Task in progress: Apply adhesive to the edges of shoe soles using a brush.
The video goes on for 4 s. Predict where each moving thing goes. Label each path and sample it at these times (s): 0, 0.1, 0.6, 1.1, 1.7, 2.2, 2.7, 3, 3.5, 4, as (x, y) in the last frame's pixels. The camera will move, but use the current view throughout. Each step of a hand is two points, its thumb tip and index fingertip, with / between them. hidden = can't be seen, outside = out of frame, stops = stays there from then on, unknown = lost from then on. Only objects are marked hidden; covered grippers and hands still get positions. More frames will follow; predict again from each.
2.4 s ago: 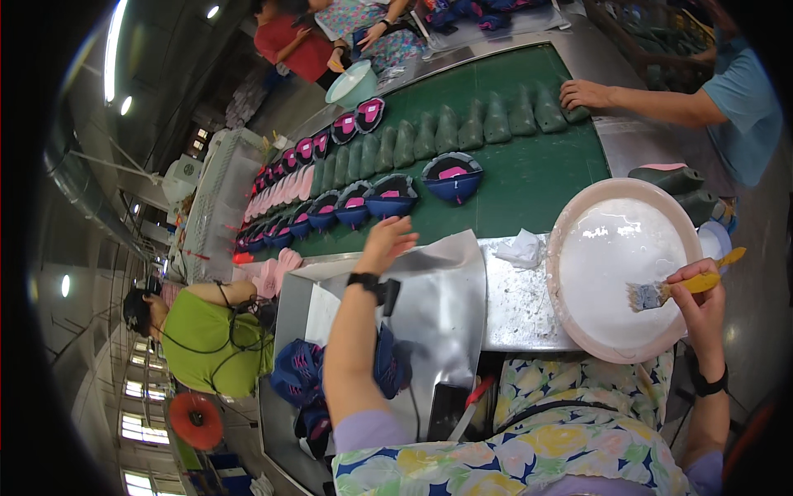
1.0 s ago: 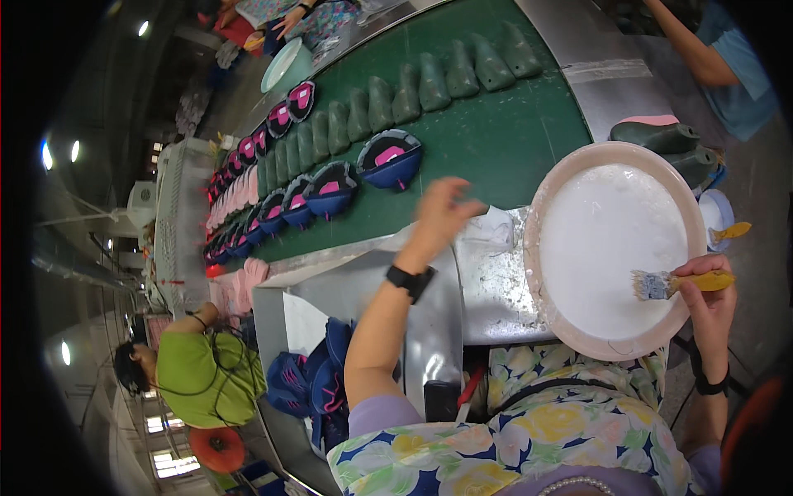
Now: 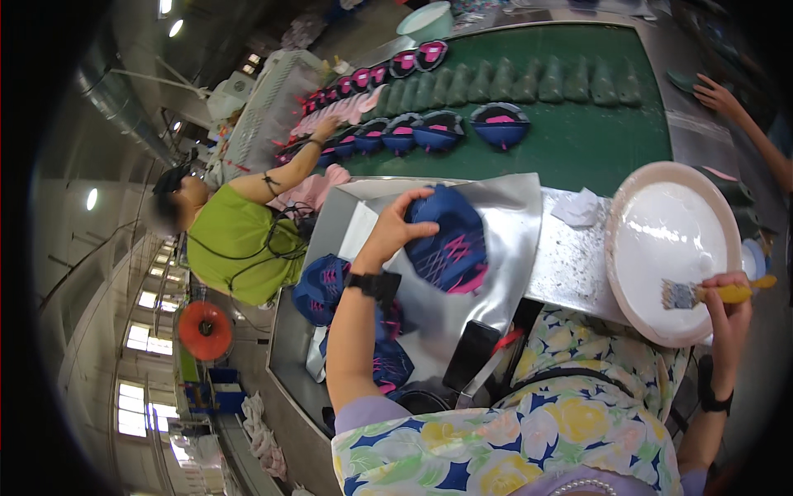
yellow-handled glue brush: (711, 294) (706, 292) (676, 239) (704, 236) (716, 208) (706, 232) (661, 283) (688, 236) (689, 240) (709, 235)
navy and pink shoe upper: (446, 238) (489, 224) (505, 234) (457, 188) (637, 214) (656, 199) (605, 295) (616, 272) (619, 267) (616, 187)
navy and pink shoe upper: (451, 250) (495, 236) (511, 248) (493, 241) stops
left hand: (438, 234)/(432, 199) (462, 219)/(457, 186) (496, 242)/(491, 214) (424, 195)/(421, 172) (574, 201)/(576, 177) (591, 199)/(596, 170) (585, 249)/(599, 258) (582, 242)/(593, 244) (584, 233)/(598, 212) (565, 190)/(565, 155)
right hand: (711, 294)/(716, 283) (705, 295)/(712, 284) (669, 246)/(676, 242) (692, 240)/(703, 231) (705, 208)/(718, 209) (706, 221)/(707, 218) (655, 291)/(668, 280) (677, 252)/(686, 235) (680, 252)/(689, 237) (698, 242)/(706, 234)

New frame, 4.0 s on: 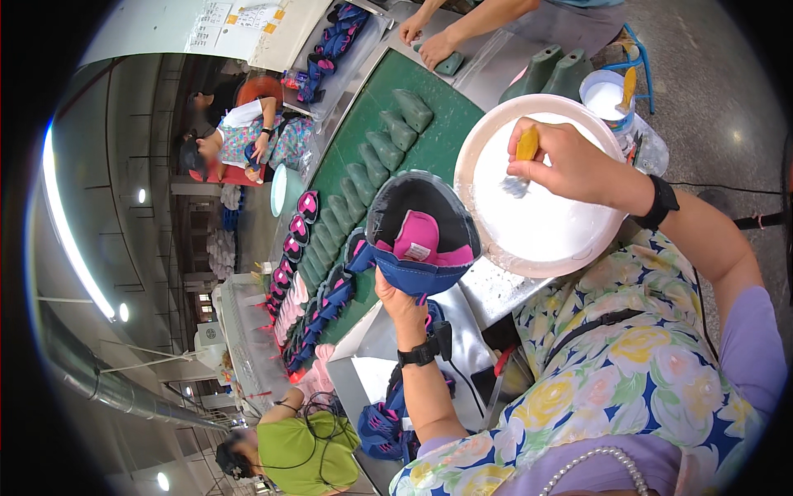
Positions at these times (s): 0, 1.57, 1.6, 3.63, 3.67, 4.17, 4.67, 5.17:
yellow-handled glue brush: (523, 159) (525, 138) (531, 142) (498, 182) (499, 184) (471, 219) (498, 184) (493, 195)
navy and pink shoe upper: (423, 233) (397, 234) (392, 233) (355, 255) stops
navy and pink shoe upper: (432, 321) (432, 321) (432, 321) (433, 224) (431, 223) (472, 274) (470, 263) (428, 247)
left hand: (409, 263)/(388, 242) (385, 258)/(384, 248) (383, 256)/(380, 246) (396, 254)/(386, 228) (397, 254)/(384, 227) (459, 255)/(474, 238) (440, 259)/(436, 238) (409, 253)/(396, 235)
right hand: (519, 178)/(521, 162) (513, 145)/(512, 129) (524, 147)/(522, 132) (480, 181)/(497, 170) (480, 184)/(497, 173) (475, 245)/(470, 221) (493, 210)/(496, 189) (490, 211)/(494, 189)

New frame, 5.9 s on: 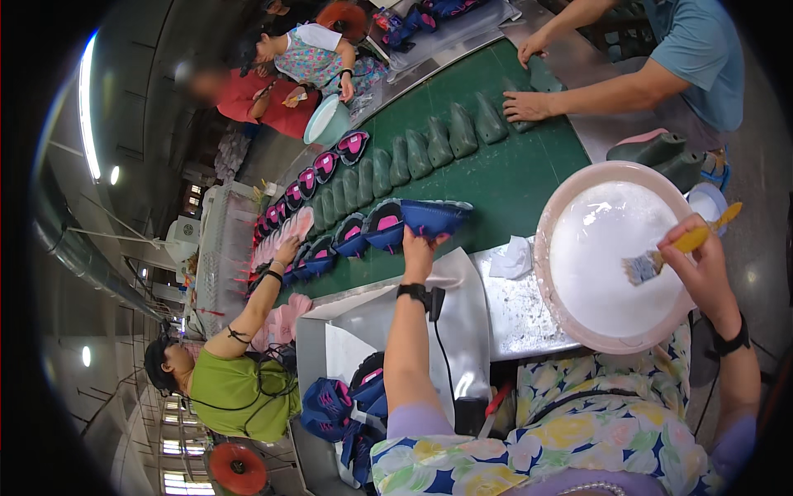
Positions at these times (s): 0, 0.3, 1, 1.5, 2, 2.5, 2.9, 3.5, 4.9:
yellow-handled glue brush: (677, 248) (675, 256) (610, 286) (650, 281) (584, 276) (614, 263) (626, 216) (622, 248) (633, 250)
navy and pink shoe upper: (435, 218) (414, 229) stops
navy and pink shoe upper: hidden hidden (393, 367) (441, 341) (442, 349) (453, 308) (525, 279) (516, 244) (520, 279)
navy and pink shoe upper: hidden hidden (405, 387) (476, 304) (479, 317) stops
left hand: (428, 228)/(420, 211) (388, 246)/(370, 237) (365, 336)/(360, 330) (445, 282)/(454, 260) (418, 370)/(437, 346) (413, 296)/(425, 271) (476, 254)/(480, 227) (489, 251)/(465, 218) (487, 265)/(490, 238)
right hand: (667, 250)/(672, 241) (672, 258)/(673, 250) (605, 290)/(610, 275) (645, 278)/(651, 269) (574, 285)/(583, 272) (607, 268)/(613, 253) (615, 228)/(630, 216) (613, 245)/(619, 236) (625, 260)/(630, 244)

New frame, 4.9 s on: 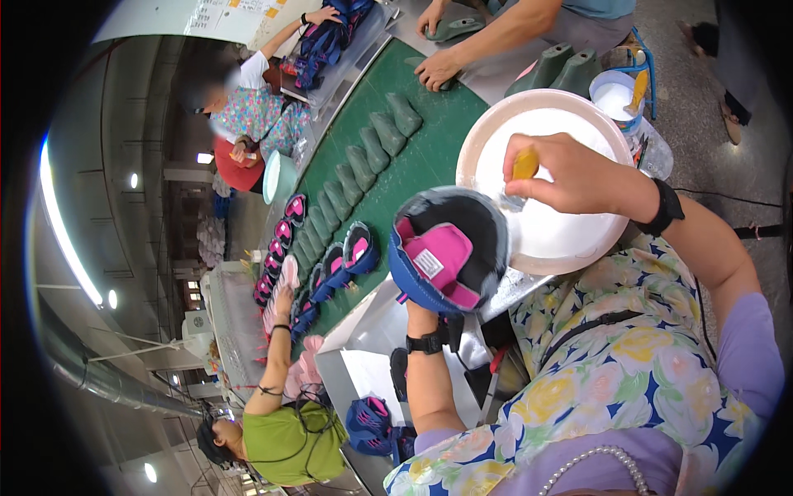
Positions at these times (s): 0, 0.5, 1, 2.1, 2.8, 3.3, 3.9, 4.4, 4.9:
yellow-handled glue brush: (520, 177) (533, 167) (599, 144) (500, 131) (529, 171) (501, 230) (517, 164) (528, 157) (540, 185)
navy and pink shoe upper: (449, 248) (422, 237) (363, 224) stops
navy and pink shoe upper: (446, 294) (446, 294) (446, 294) hidden hidden (486, 279) (452, 254) (492, 255) (448, 232)
left hand: (411, 248)/(410, 225) (398, 254)/(392, 241) (383, 246)/(362, 245) unknown
right hand: (515, 190)/(515, 174) (530, 172)/(534, 160) (593, 152)/(597, 141) (492, 148)/(499, 127) (514, 163)/(524, 164) (500, 255)/(501, 234) (515, 177)/(517, 158) (519, 181)/(521, 160) (538, 201)/(540, 185)

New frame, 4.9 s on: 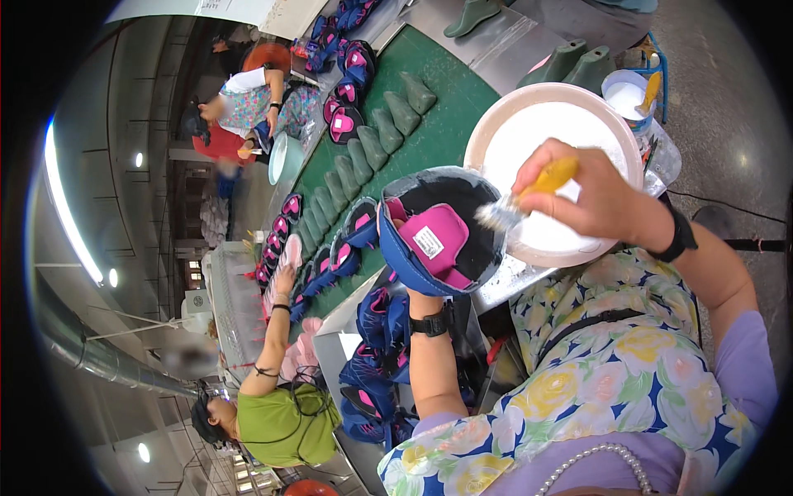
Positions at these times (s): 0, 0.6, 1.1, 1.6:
yellow-handled glue brush: (530, 193) (568, 166) (596, 168) (534, 207)
navy and pink shoe upper: (442, 231) (405, 207) (387, 199) (387, 199)
left hand: (406, 236)/(405, 210) (390, 219)/(392, 210) (368, 236)/(358, 226) (400, 305)/(389, 283)
right hand: (528, 209)/(531, 194) (567, 168)/(569, 154) (595, 168)/(593, 161) (535, 209)/(536, 199)

